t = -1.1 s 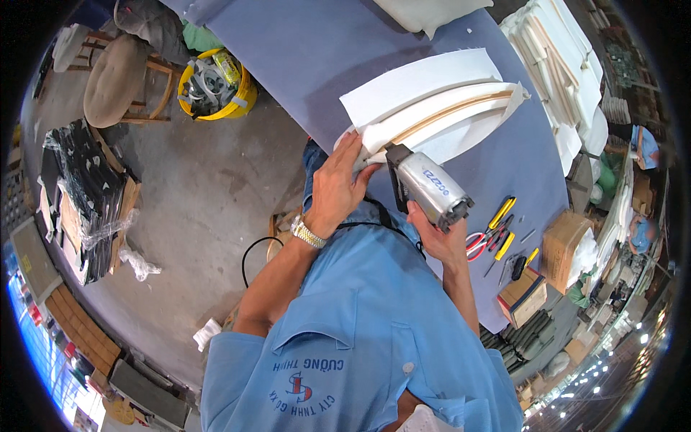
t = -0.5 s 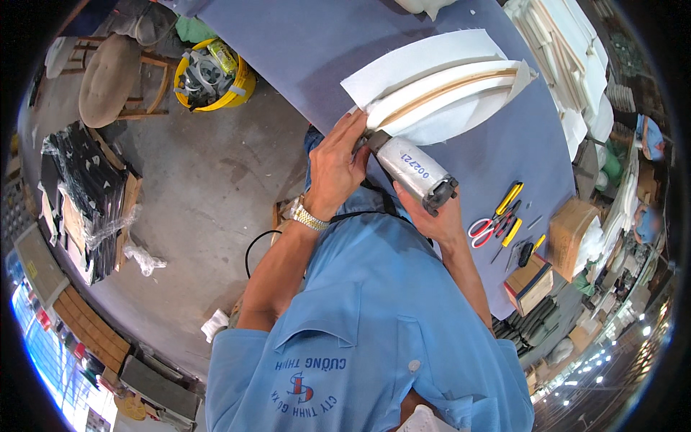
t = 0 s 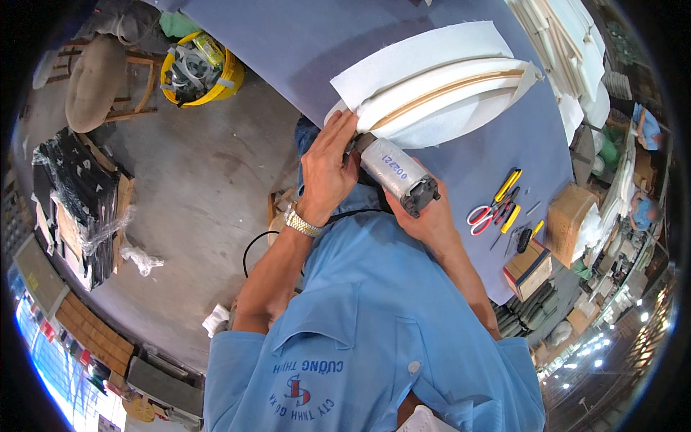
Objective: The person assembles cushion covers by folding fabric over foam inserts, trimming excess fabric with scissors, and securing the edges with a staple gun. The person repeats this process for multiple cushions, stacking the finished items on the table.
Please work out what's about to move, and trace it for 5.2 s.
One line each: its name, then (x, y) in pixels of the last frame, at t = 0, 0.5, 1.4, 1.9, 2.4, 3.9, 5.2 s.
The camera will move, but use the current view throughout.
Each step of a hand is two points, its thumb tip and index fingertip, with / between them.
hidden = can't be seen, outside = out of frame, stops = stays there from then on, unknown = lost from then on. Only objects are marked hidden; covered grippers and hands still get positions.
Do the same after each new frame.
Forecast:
silver pneumatic staple gun: (395, 173) (393, 170) (391, 158) (385, 171) (403, 183) (466, 200) (466, 200)
foam cushion with light grey fabric cover: (434, 91) (430, 90) (429, 80) (432, 90) (434, 90) (424, 128) (466, 139)
left hand: (350, 152)/(354, 114) (348, 150)/(349, 106) (340, 141)/(349, 102) (352, 153)/(350, 115) (360, 147)/(325, 91) (366, 186)/(386, 146) (447, 209)/(465, 195)
right hand: (387, 198)/(392, 164) (386, 193)/(389, 167) (379, 185)/(382, 157) (377, 198)/(381, 172) (391, 196)/(397, 170) (416, 148)/(397, 187) (465, 206)/(460, 190)

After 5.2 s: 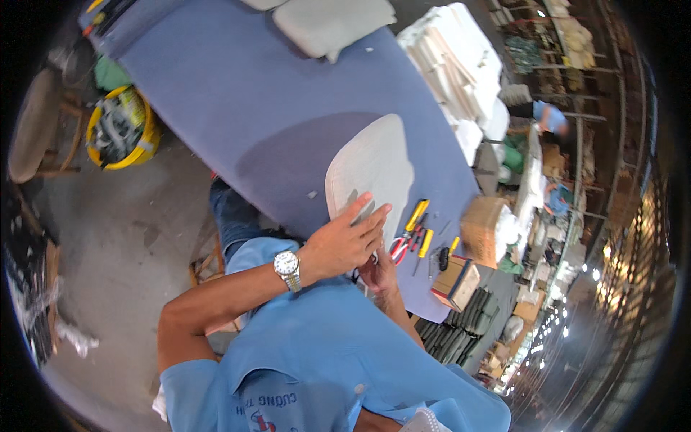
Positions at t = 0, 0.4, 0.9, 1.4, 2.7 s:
foam cushion with light grey fabric cover: (370, 181) (405, 185) (358, 166) (351, 157) (353, 159)
left hand: (363, 246)/(377, 230) (390, 269)/(400, 252) (342, 230)/(363, 201) (306, 214)/(304, 173) (303, 213)/(297, 184)
right hand: (379, 242)/(371, 230) (400, 255)/(389, 239) (373, 217)/(366, 215) (332, 176)/(322, 197) (319, 188)/(324, 221)

